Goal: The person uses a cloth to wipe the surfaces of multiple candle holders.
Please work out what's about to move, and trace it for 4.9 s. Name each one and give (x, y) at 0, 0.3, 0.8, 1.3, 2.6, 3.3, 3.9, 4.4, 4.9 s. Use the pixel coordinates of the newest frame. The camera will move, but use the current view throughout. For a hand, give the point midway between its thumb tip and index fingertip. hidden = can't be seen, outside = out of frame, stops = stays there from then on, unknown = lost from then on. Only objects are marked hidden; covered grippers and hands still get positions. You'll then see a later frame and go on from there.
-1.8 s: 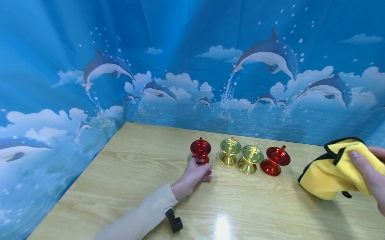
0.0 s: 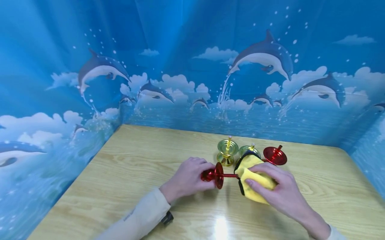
yellow cloth with black trim: (254, 177) (244, 179) (243, 180) (242, 183) (241, 181) (244, 180) (244, 175) (253, 174) (242, 178)
left hand: (217, 177) (224, 181) (219, 181) (222, 183) (212, 167) (213, 166) (210, 172) (206, 166) (216, 171)
right hand: (248, 179) (230, 181) (228, 182) (225, 182) (226, 183) (229, 182) (228, 186) (241, 168) (227, 174)

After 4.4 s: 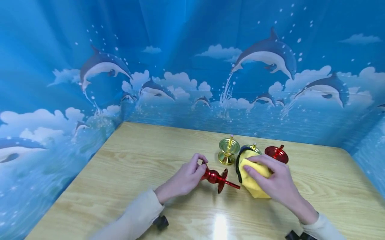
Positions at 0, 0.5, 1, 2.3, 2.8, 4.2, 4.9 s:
red candle holder: (215, 177) (223, 177) (221, 176) (224, 171) (222, 173) (226, 167) (222, 171)
yellow cloth with black trim: (254, 173) (243, 177) (246, 175) (245, 175) stops
left hand: (207, 164) (217, 170) (213, 165) (216, 162) (214, 164) (218, 161) (214, 166)
right hand: (243, 168) (228, 173) (228, 178) (232, 172) (228, 174) (233, 172) (229, 175)

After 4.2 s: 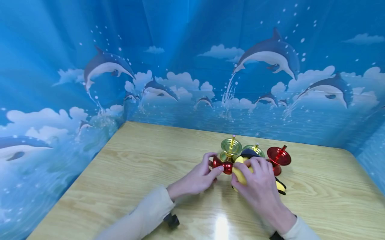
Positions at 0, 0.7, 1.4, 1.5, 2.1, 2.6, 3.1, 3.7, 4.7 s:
red candle holder: (227, 167) (224, 171) (226, 168) (225, 168) (222, 174) (216, 168) (218, 175) (218, 173) (216, 170)
yellow cloth with black trim: (248, 171) (248, 172) (247, 171) (246, 171) (242, 170) (237, 172) (240, 174) (239, 172) (239, 176)
right hand: (235, 172) (231, 175) (234, 171) (232, 171) (235, 160) (228, 171) (226, 177) (227, 174) (225, 177)

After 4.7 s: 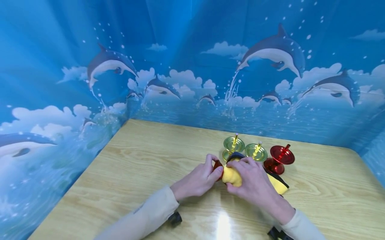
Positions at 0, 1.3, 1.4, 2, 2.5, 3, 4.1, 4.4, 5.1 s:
right hand: (227, 176) (229, 175) (230, 175) (231, 174) (229, 174) (230, 161) (225, 170) stops

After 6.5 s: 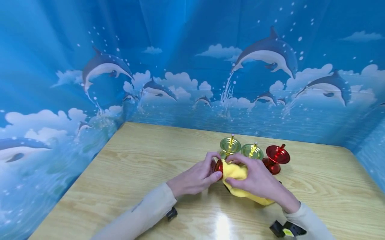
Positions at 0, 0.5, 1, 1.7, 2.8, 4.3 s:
red candle holder: (219, 169) (217, 175) (218, 169) (218, 168) (217, 169) (215, 176)

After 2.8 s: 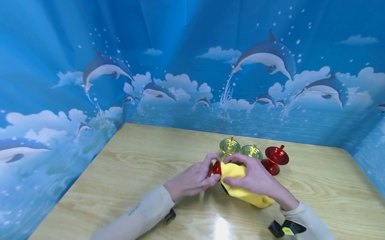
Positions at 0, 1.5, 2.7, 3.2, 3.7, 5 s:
red candle holder: (217, 170) (215, 177) (223, 174) (219, 178) (211, 175) (201, 148)
yellow cloth with black trim: (242, 183) (237, 178) (252, 181) (248, 184) (263, 185) (323, 167)
left hand: (220, 168) (219, 163) (215, 174) (226, 181) (215, 171) (201, 146)
right hand: (223, 172) (222, 173) (239, 166) (232, 170) (255, 167) (343, 144)

